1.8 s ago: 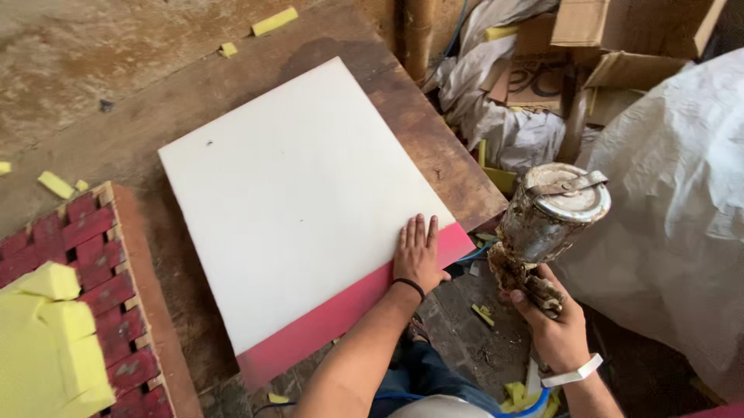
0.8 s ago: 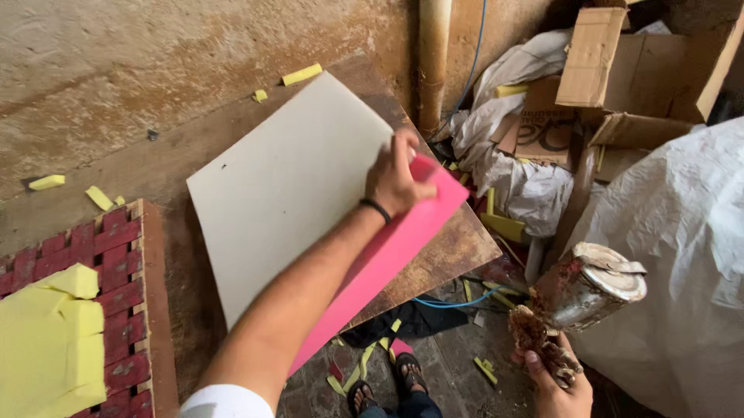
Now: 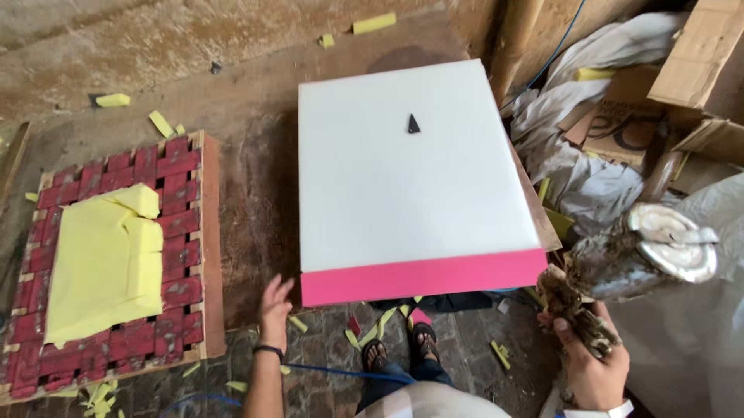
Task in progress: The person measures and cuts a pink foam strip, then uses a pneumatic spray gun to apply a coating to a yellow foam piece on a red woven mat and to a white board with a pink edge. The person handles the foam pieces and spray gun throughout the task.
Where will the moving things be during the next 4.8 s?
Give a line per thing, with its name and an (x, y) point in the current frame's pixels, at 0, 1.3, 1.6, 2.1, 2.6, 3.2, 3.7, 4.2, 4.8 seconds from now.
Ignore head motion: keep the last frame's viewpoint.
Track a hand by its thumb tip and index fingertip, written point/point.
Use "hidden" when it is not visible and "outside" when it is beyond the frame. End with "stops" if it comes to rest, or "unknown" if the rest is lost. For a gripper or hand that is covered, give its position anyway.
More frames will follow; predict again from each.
metal spray gun: (604, 279) (532, 256) (530, 249) (500, 228) (430, 175) (376, 146) (346, 93) (345, 60) (423, 47)
blue air hose: (349, 373) (349, 373) (349, 373) (349, 373) (349, 373) (320, 347) (256, 247) (257, 217) (331, 212)
small black scrap: (413, 124) (429, 136) (433, 147) (372, 156) (239, 266) stops
left hand: (288, 302)/(279, 273) (446, 167)/(439, 147) (434, 176)/(435, 158) (387, 187)/(373, 166) (349, 320)/(326, 297) (354, 356)/(344, 365) (326, 300)/(324, 304) (317, 286)/(320, 295) (353, 289)/(356, 300)
right hand: (557, 319)/(566, 293) (504, 295)/(518, 279) (501, 289)/(517, 274) (479, 275)/(495, 251) (417, 231)/(425, 196) (370, 190)/(376, 168) (342, 141)/(351, 120) (336, 103)/(347, 83) (409, 90)/(419, 77)

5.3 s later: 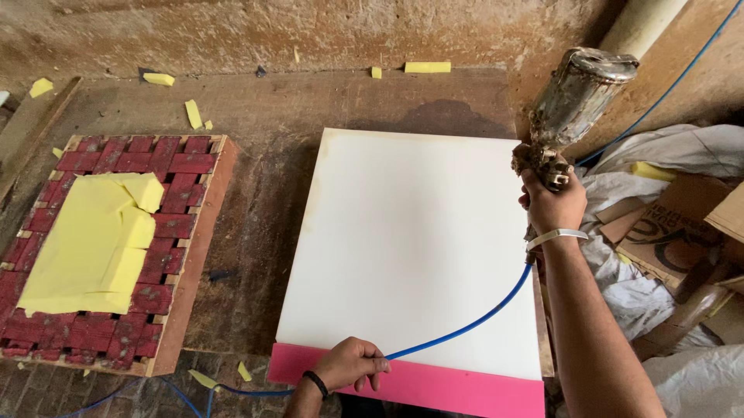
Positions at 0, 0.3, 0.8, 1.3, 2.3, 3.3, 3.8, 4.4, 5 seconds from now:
metal spray gun: (560, 128) (619, 143) (619, 191) (632, 300) outside outside (310, 414) (371, 310) (389, 397)
blue air hose: (407, 352) (429, 356) (432, 380) outside outside outside outside outside outside
left hand: (386, 362)/(383, 373) (410, 364)/(408, 374) (408, 382)/(406, 383) outside outside outside outside outside outside
right hand: (527, 171)/(537, 169) (575, 182)/(587, 175) (581, 235)/(598, 216) (581, 343)/(597, 330) outside outside outside (347, 372)/(369, 334) outside

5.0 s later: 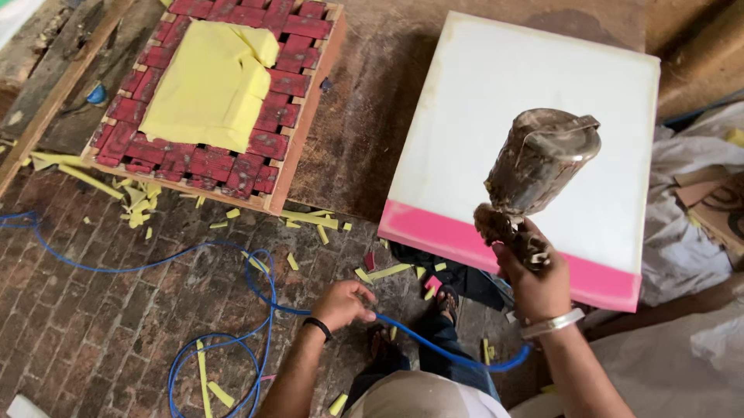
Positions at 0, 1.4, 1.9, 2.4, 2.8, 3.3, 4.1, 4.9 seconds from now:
metal spray gun: (529, 195) (622, 304) (683, 330) (703, 333) (732, 264) outside (652, 14) (554, 208)
blue air hose: (395, 325) (409, 334) (435, 340) (454, 344) (472, 316) (458, 276) (438, 264) (394, 291)
left hand: (377, 318)/(374, 303) (395, 324)/(397, 305) (423, 324)/(425, 307) (443, 331)/(448, 315) (454, 303)/(454, 290) (439, 279)/(428, 287) (417, 274)/(415, 285) (377, 276)/(372, 276)
right hand: (498, 251)/(515, 223) (557, 341)/(587, 319) (607, 354)/(637, 336) (630, 355)/(659, 340) (663, 298)/(692, 285) (721, 147)/outside (608, 71)/(621, 49) (522, 260)/(538, 234)

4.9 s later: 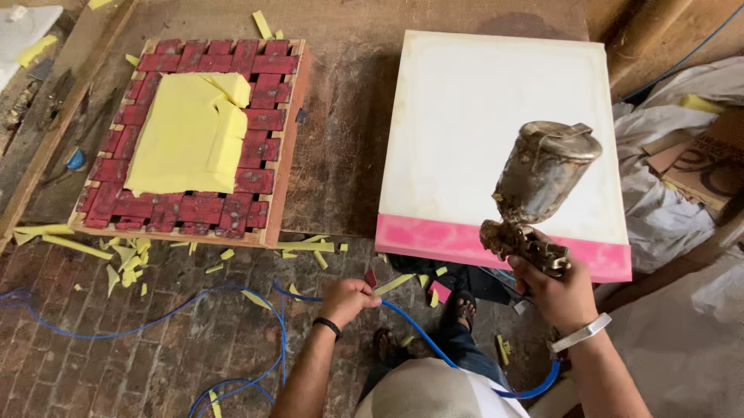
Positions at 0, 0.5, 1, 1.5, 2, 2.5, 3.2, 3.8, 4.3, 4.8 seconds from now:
metal spray gun: (532, 207) (547, 213) (571, 135) (588, 88) (566, 184) (593, 108) (614, 155) (615, 196) (627, 82) (654, 90)
blue air hose: (399, 311) (393, 299) (403, 274) (416, 267) (417, 277) (411, 265) (429, 265) (416, 281) (428, 253) (439, 254)
left hand: (379, 299)/(375, 301) (376, 288)/(372, 291) (377, 269)/(375, 275) (395, 267)/(391, 271) (400, 264)/(396, 267) (385, 260)/(384, 264) (408, 257)/(404, 259) (397, 267)/(392, 266) (406, 249)/(403, 252) (418, 251)/(412, 255)
right hand: (513, 260)/(523, 233) (520, 264)/(541, 239) (535, 187)/(553, 162) (555, 143)/(572, 118) (548, 229)/(556, 211) (556, 159)/(575, 136) (581, 204)/(603, 184) (572, 243)/(585, 227) (586, 138)/(599, 119) (613, 138)/(621, 130)

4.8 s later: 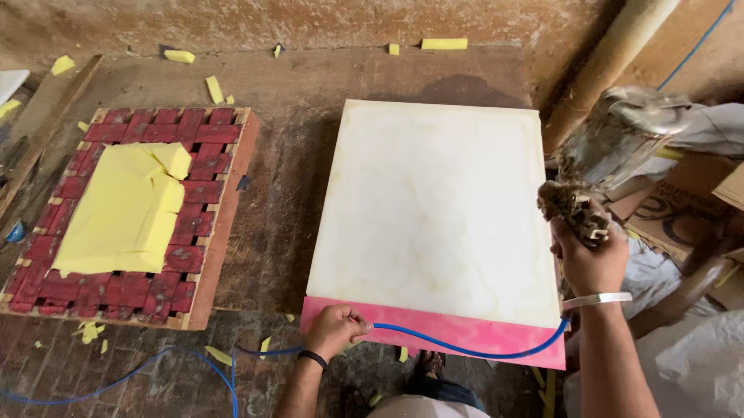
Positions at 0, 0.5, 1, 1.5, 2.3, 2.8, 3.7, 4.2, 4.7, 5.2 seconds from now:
metal spray gun: (595, 172) (583, 313) (608, 224) (624, 208) (644, 218) (643, 266) outside (416, 331) (402, 270) (472, 188)
blue air hose: (392, 327) (384, 364) (381, 343) (402, 340) (384, 340) (393, 354) (339, 417) outside (302, 397) (330, 357)
left hand: (369, 325)/(363, 329) (369, 344)/(363, 340) (357, 336)/(351, 338) (378, 335)/(372, 338) (359, 333)/(353, 336) (369, 342)/(362, 341) (325, 392)/(322, 385) (276, 404)/(272, 396) (280, 383)/(275, 379) (303, 354)/(298, 359)
right hand: (557, 219)/(566, 209) (543, 355)/(560, 332) (557, 269)/(565, 261) (581, 257)/(602, 238) (582, 264)/(596, 252) (584, 307)/(617, 288) outside (388, 398)/(403, 378) (389, 336)/(408, 297) (442, 250)/(463, 216)

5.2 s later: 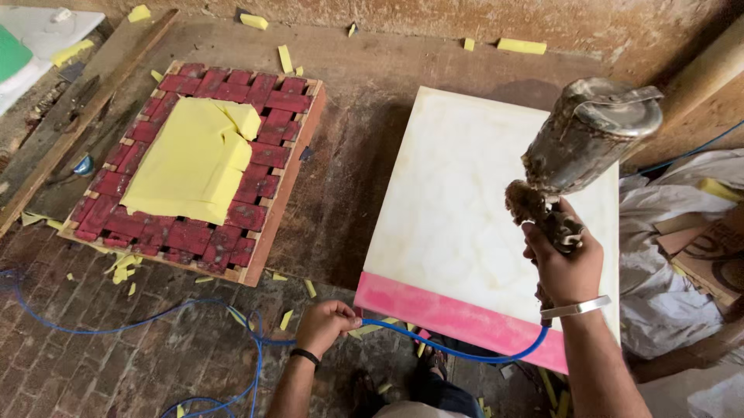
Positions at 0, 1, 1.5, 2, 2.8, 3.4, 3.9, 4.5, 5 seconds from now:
metal spray gun: (567, 172) (556, 276) (592, 227) (621, 136) (701, 297) (673, 338) (740, 246) (614, 300) (466, 338)
blue air hose: (384, 325) (400, 346) (395, 332) (404, 315) (420, 346) (416, 364) (429, 345) (392, 397) (255, 404)
left hand: (358, 319)/(353, 323) (385, 329)/(379, 322) (373, 318)/(366, 317) (379, 313)/(372, 316) (398, 328)/(390, 323) (400, 344)/(393, 338) (405, 340)/(395, 338) (370, 387)/(362, 374) (224, 395)/(223, 387)
right hand: (527, 229)/(550, 199) (533, 328)/(555, 302) (550, 279)/(577, 252) (573, 188)/(596, 162) (625, 330)/(655, 310) (604, 375)/(635, 351) (657, 287)/(697, 269) (575, 347)/(590, 333) (407, 375)/(438, 353)

